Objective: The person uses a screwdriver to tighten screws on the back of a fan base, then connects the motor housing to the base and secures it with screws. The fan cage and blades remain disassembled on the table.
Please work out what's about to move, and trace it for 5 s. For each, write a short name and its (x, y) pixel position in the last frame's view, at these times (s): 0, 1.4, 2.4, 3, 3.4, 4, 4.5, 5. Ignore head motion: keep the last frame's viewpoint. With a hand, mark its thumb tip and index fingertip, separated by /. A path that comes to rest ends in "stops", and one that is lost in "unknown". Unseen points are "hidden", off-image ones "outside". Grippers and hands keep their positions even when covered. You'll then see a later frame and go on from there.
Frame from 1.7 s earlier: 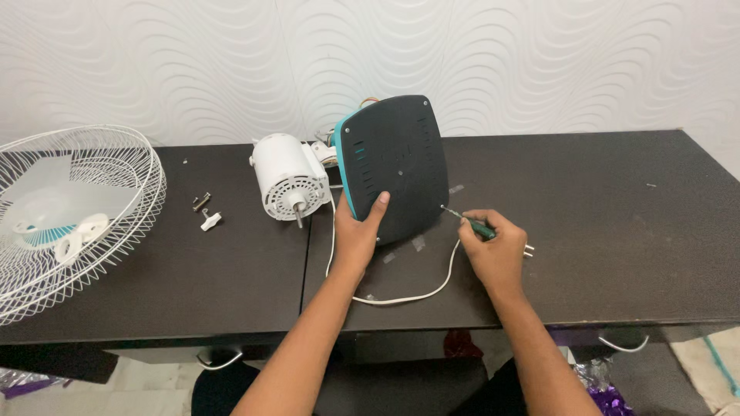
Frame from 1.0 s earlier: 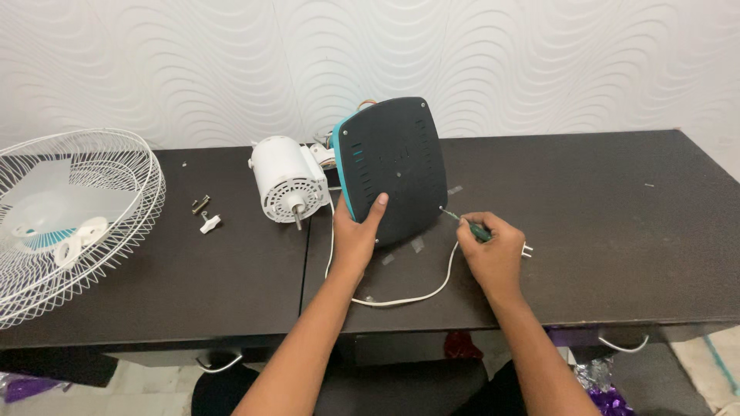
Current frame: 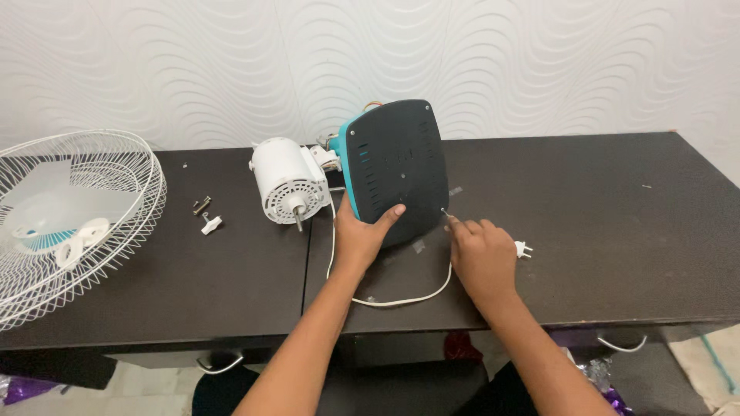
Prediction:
green-handled screwdriver: (454, 221) (470, 218) (455, 220) (466, 223) (467, 227) (426, 257) (420, 263) (410, 261)
left hand: (402, 208)/(375, 183) (404, 210)/(375, 185) (399, 203)/(375, 188) (402, 206)/(378, 187) (402, 207)/(377, 187) (389, 200)/(385, 191) stops
right hand: (452, 228)/(453, 219) (459, 213)/(457, 214) (451, 224)/(453, 215) (458, 218)/(460, 214) (460, 223)/(460, 222) (418, 258)/(415, 249) (416, 269)/(411, 250) (406, 269)/(403, 255)

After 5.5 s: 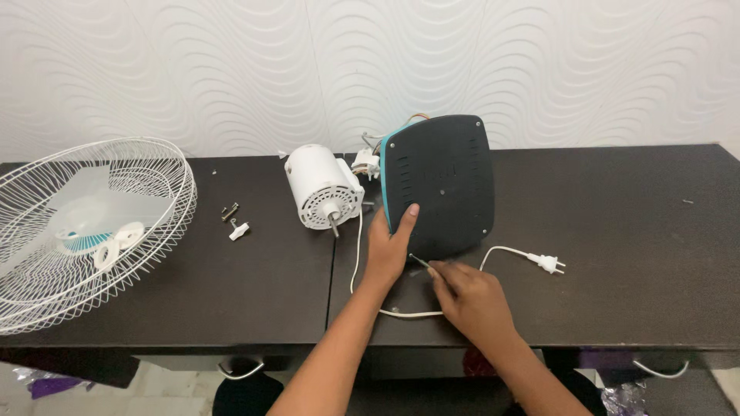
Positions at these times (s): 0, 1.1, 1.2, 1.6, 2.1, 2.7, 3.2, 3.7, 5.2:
green-handled screwdriver: (431, 269) (517, 252) (516, 253) (513, 254) (508, 245) (506, 243) (459, 193) (433, 171) (423, 162)
left hand: (414, 206)/(413, 203) (417, 209)/(411, 203) (417, 209)/(412, 204) (425, 212)/(416, 207) (428, 216)/(420, 205) stops
right hand: (433, 276)/(432, 265) (513, 252)/(511, 243) (512, 251)/(512, 242) (506, 253)/(509, 245) (507, 250)/(510, 247) (507, 243)/(504, 247) (452, 198)/(450, 182) (423, 172)/(423, 157) (424, 156)/(416, 165)

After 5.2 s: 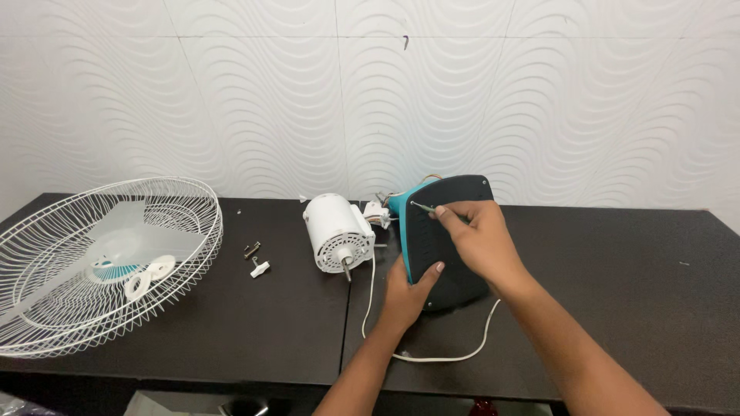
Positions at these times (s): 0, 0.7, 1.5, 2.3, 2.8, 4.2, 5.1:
green-handled screwdriver: (437, 211) (517, 202) (501, 192) (453, 216) (426, 213) (505, 236) (515, 264)
teal fan base with black underside: (446, 240) (448, 241) (449, 241) (441, 242) (440, 242) (465, 238) (483, 234)
left hand: (439, 265)/(431, 248) (438, 265)/(431, 257) (439, 265)/(432, 251) (438, 264)/(428, 249) (437, 265)/(426, 249) (450, 276)/(450, 250) (420, 256)/(410, 237)
right hand: (439, 207)/(431, 213) (510, 200)/(508, 196) (496, 195)/(503, 193) (447, 220)/(448, 206) (433, 226)/(425, 208) (487, 258)/(480, 232) (469, 287)/(510, 248)

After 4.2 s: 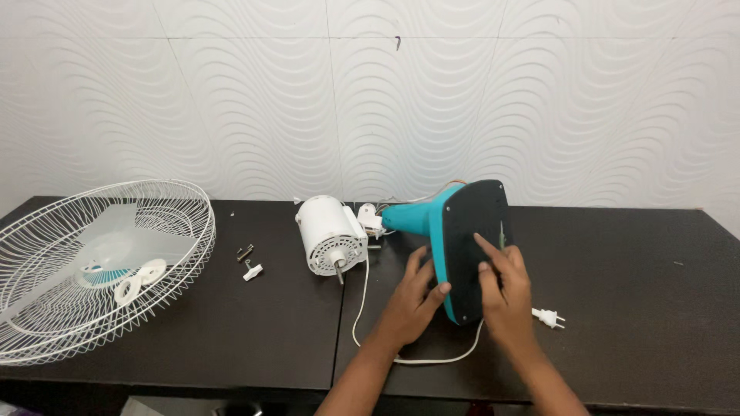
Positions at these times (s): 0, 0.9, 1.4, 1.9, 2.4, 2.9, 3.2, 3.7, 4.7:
green-handled screwdriver: (502, 240) (513, 269) (526, 254) (561, 193) (576, 185) (467, 219) (446, 224) (467, 212) (417, 239)
teal fan base with black underside: (462, 243) (480, 238) (480, 228) (509, 229) (516, 221) (523, 219) (533, 220) (548, 225) (546, 230)
white plastic neck bracket: (370, 220) (370, 220) (370, 220) (370, 220) (370, 220) (392, 219) (403, 219) (418, 219) (410, 247)
left hand: (447, 281)/(447, 255) (418, 261)/(407, 241) (334, 229)/(307, 212) (327, 233)/(291, 225) (385, 243)/(376, 212) (408, 244)/(412, 212) (411, 250)/(413, 221) (416, 245)/(413, 225) (372, 277)/(322, 218)
right hand: (484, 263)/(478, 236) (467, 292)/(507, 253) (479, 273)/(511, 242) (521, 220)/(541, 192) (534, 208)/(558, 186) (468, 242)/(458, 208) (448, 248)/(436, 218) (452, 234)/(456, 205) (407, 266)/(408, 237)

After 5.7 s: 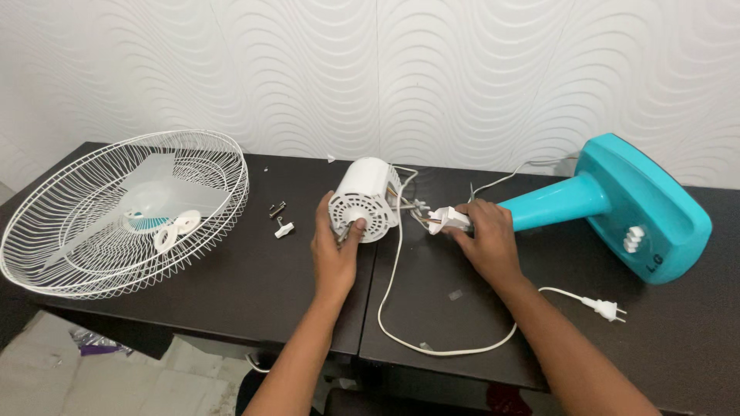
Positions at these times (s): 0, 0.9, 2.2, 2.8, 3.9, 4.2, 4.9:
green-handled screwdriver: (472, 200) (474, 203) (486, 218) (478, 217) stops
white fan motor housing: (364, 200) (374, 199) (369, 197) (371, 198) (375, 197) (378, 197) (394, 201)
left hand: (364, 220)/(333, 194) (378, 224)/(346, 191) (424, 225)/(424, 225) (399, 248)/(371, 189) (384, 231)/(364, 193) (387, 235)/(367, 193) (405, 245)/(385, 197)
right hand: (445, 230)/(457, 212) (459, 228)/(458, 216) (462, 223)/(459, 211) (454, 222)/(454, 211) (451, 224)/(452, 212) stops

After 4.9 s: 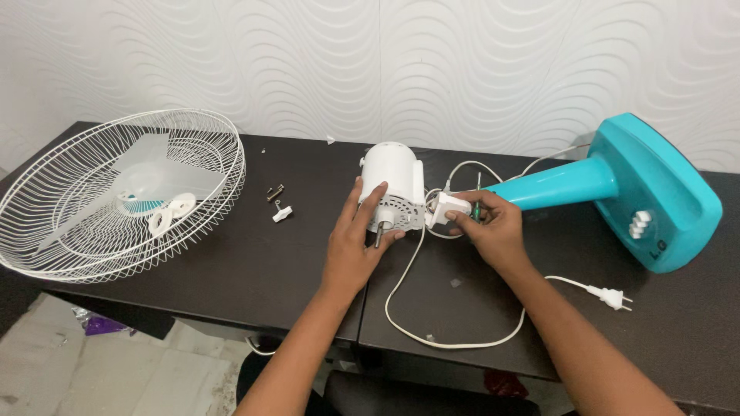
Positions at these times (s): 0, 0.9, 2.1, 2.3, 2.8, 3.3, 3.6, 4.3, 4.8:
white fan motor housing: (392, 186) (383, 183) (384, 185) (384, 184) (380, 184) stops
white plastic neck bracket: (449, 209) (436, 215) (438, 207) (437, 206) (433, 207) (428, 220) (429, 222) (428, 217) (427, 216)
white power cord with plug: (447, 346) (447, 346) (447, 346) (447, 346) (447, 346) (437, 348) (435, 345) (432, 341) (479, 376)
left hand: (403, 232)/(383, 182) (397, 230)/(372, 180) (394, 229)/(374, 181) (390, 227)/(373, 182) (382, 226)/(354, 189) (392, 271)/(390, 269) (391, 266)/(379, 264) (379, 242)/(376, 241) (524, 277)/(505, 267)
right hand: (450, 214)/(453, 198) (453, 225)/(448, 222) (450, 210)/(460, 202) (450, 212)/(456, 201) (446, 215)/(450, 199) (442, 231)/(443, 218) (442, 237)/(444, 223) (443, 228)/(445, 219) (446, 224)/(446, 217)

